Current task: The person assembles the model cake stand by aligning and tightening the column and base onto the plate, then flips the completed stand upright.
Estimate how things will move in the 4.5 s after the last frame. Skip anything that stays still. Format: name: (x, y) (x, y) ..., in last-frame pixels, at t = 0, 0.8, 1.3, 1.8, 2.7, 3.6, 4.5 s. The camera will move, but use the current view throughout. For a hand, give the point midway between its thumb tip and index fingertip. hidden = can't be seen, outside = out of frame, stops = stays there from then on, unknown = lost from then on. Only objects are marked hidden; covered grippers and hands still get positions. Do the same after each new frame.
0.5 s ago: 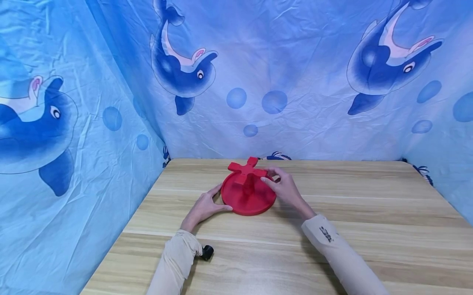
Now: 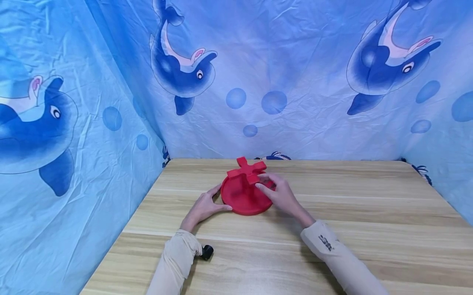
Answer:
right hand: (254, 182) (260, 171) (260, 172) (259, 175) (257, 178) (257, 179) (270, 192)

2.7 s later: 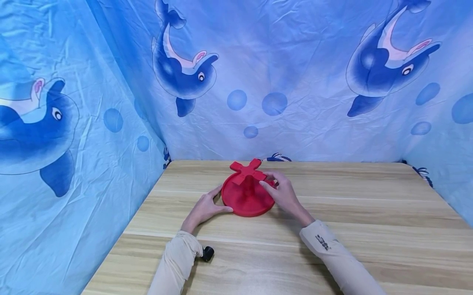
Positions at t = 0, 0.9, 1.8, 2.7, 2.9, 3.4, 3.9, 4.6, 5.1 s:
red plastic cake stand: (248, 190) (249, 191) (249, 191) (252, 190) (255, 184) (270, 176) (278, 183) (281, 182) (281, 180)
right hand: (258, 179) (257, 180) (271, 193) (271, 192) (277, 187) (295, 175) (304, 178) stops

